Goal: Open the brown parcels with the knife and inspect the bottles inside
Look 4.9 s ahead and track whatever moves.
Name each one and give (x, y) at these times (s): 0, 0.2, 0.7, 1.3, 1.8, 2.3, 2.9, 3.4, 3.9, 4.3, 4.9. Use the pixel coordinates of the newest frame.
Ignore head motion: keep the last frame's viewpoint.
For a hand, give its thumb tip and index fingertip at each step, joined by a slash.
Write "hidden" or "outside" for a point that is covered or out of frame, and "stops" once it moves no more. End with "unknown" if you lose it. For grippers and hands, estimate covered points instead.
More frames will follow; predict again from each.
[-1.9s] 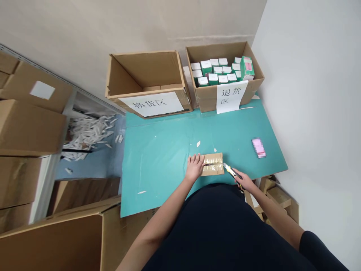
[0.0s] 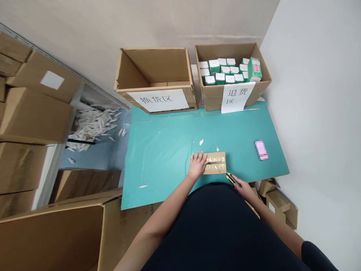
yellow and black utility knife: (234, 180) (238, 176) (231, 153) (224, 148) (229, 149) (230, 145) (235, 160) (236, 161) (236, 160) (236, 162) (237, 166)
left hand: (206, 162)/(207, 154) (206, 162)/(208, 155) (207, 167)/(209, 158) (203, 169)/(195, 161) (212, 170)/(206, 154) (201, 172)/(205, 157) (202, 167)/(208, 154) (209, 169)/(209, 154) (209, 168)/(208, 154) (209, 169)/(208, 155) (208, 170)/(208, 158)
right hand: (234, 183)/(231, 175) (237, 181)/(237, 173) (229, 157)/(230, 155) (224, 154)/(225, 151) (226, 152)/(228, 151) (229, 148)/(230, 146) (233, 163)/(234, 160) (235, 166)/(234, 157) (235, 166)/(234, 155) (237, 168)/(233, 158) (237, 174)/(234, 163)

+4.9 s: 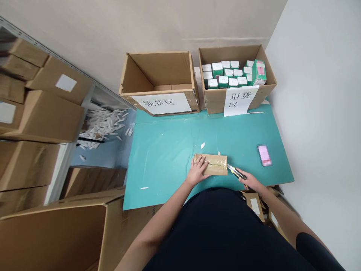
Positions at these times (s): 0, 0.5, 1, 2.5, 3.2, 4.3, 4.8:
small brown taped parcel: (211, 165) (210, 166) (211, 165) (212, 163) (212, 163) (212, 163) (212, 152)
yellow and black utility knife: (237, 172) (237, 178) (241, 174) (242, 159) stops
left hand: (209, 175)/(209, 162) (208, 176)/(209, 163) (208, 175)/(209, 163) (209, 172)/(209, 159) (208, 173)/(214, 167) (200, 167)/(198, 159) (202, 162)/(197, 151)
right hand: (238, 180)/(235, 168) (238, 186)/(236, 174) (240, 181)/(240, 169) (241, 162)/(243, 158) (218, 164)/(214, 156) (224, 159)/(227, 151) (225, 156)/(227, 147)

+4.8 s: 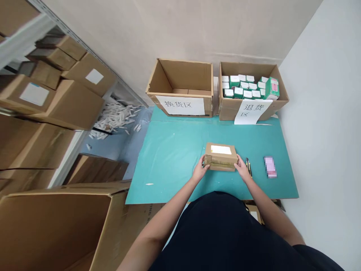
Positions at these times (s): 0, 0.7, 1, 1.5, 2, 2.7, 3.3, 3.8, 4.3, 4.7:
small brown taped parcel: (221, 157) (221, 162) (222, 165) (224, 172) stops
yellow and black utility knife: (249, 168) (249, 168) (249, 168) (249, 168) (249, 170) (251, 165) (226, 173) (226, 172) (224, 173) (234, 173)
left hand: (210, 165)/(205, 155) (212, 162)/(209, 155) (213, 174)/(207, 161) (214, 183)/(211, 169) (212, 178)/(208, 168) (213, 176)/(209, 173) stops
right hand: (233, 163)/(235, 154) (231, 162)/(232, 154) (233, 171)/(237, 159) (236, 180)/(236, 169) (249, 173)/(251, 169) (248, 169)/(249, 167) (231, 175)/(222, 170) (230, 172)/(221, 171) (234, 173)/(222, 172) (245, 173)/(233, 171)

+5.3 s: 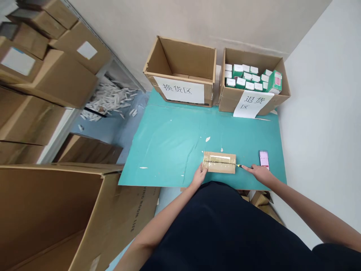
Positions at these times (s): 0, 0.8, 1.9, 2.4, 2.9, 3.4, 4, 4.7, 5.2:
yellow and black utility knife: (245, 168) hidden (243, 171) (242, 171) (244, 172) (243, 177) (243, 174) (239, 153) (236, 164)
left hand: (206, 166)/(205, 161) (212, 171)/(213, 156) (215, 172)/(218, 157) (215, 172)/(217, 159) (215, 172)/(218, 159) (215, 172)/(217, 159) (215, 162)/(215, 151) (215, 154)/(213, 143) (215, 151)/(213, 139)

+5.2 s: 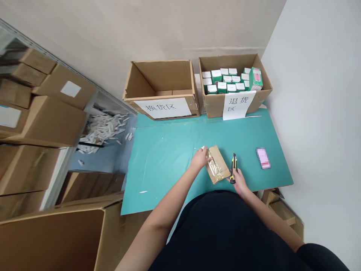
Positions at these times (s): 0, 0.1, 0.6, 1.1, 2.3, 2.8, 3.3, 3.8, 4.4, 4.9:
yellow and black utility knife: (234, 168) (235, 162) (237, 156) (240, 172) (240, 173) (242, 175) (240, 170) (240, 170) (240, 175) (241, 180)
left hand: (211, 159)/(207, 147) (208, 162)/(202, 151) (211, 173)/(210, 159) (211, 177)/(212, 159) stops
right hand: (233, 167)/(233, 169) (234, 163)/(234, 163) (235, 158)/(236, 157) (239, 177)/(240, 168) (239, 177)/(239, 168) (242, 179)/(243, 171) (240, 174)/(239, 165) (240, 175)/(239, 167) (239, 180)/(239, 171) (241, 185)/(240, 176)

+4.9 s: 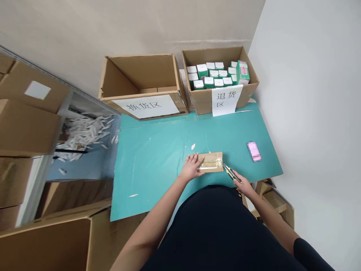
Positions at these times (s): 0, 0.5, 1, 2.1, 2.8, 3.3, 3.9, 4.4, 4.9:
yellow and black utility knife: (232, 175) (233, 173) (233, 168) (234, 174) (239, 155) (237, 154) (231, 160) stops
left hand: (202, 173)/(203, 158) (202, 172)/(203, 157) (203, 173)/(203, 157) (203, 173)/(203, 157) (202, 173)/(204, 163) (202, 173)/(205, 165) (204, 172)/(207, 166) (206, 172)/(207, 165) (205, 171)/(206, 168)
right hand: (232, 180)/(232, 171) (234, 177)/(233, 169) (233, 171)/(233, 164) (235, 179)/(233, 170) (238, 160)/(240, 156) (238, 159)/(240, 155) (212, 161)/(207, 154) (213, 157)/(206, 152) (210, 149)/(210, 149)

